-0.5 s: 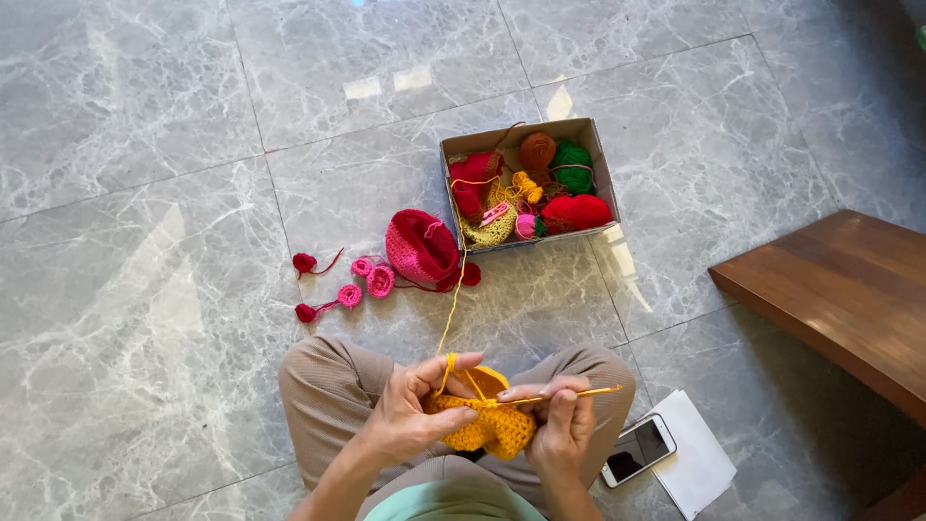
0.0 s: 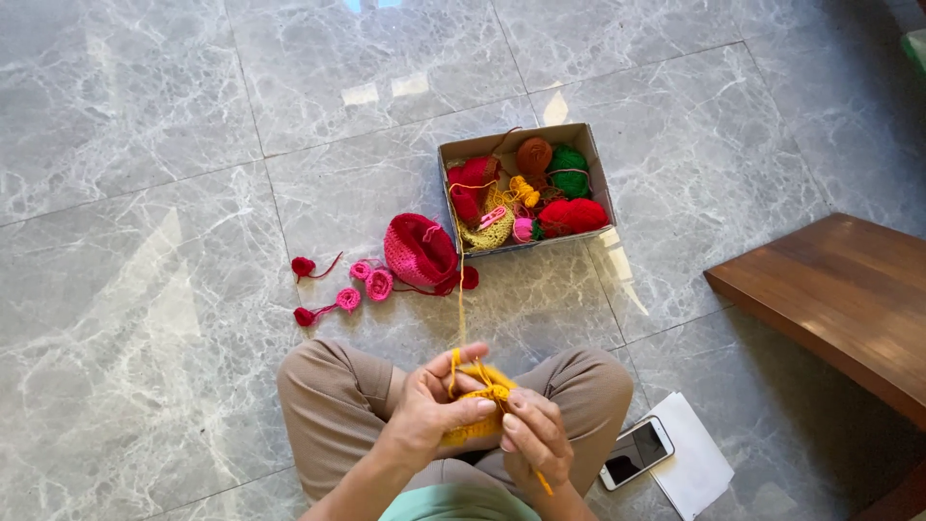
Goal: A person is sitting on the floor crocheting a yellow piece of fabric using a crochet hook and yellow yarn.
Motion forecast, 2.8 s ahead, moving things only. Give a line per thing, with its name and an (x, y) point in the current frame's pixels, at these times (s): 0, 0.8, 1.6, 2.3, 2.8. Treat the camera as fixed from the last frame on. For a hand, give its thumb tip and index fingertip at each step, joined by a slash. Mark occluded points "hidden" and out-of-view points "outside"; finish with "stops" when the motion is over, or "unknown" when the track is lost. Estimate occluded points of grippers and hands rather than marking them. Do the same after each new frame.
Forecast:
yellow crocheted piece: (477, 408) (484, 407) (477, 394) (479, 427) (485, 426)
orange crochet hook: (515, 431) (522, 412) (550, 402) (561, 418) (542, 403)
left hand: (483, 410)/(481, 350) (494, 407)/(447, 321) (480, 414)/(478, 338) (468, 422)/(473, 325) (475, 421)/(486, 341)
right hand: (502, 437)/(505, 425) (511, 414)/(514, 403) (570, 406)/(549, 398) (566, 427)/(554, 412) (558, 404)/(539, 400)

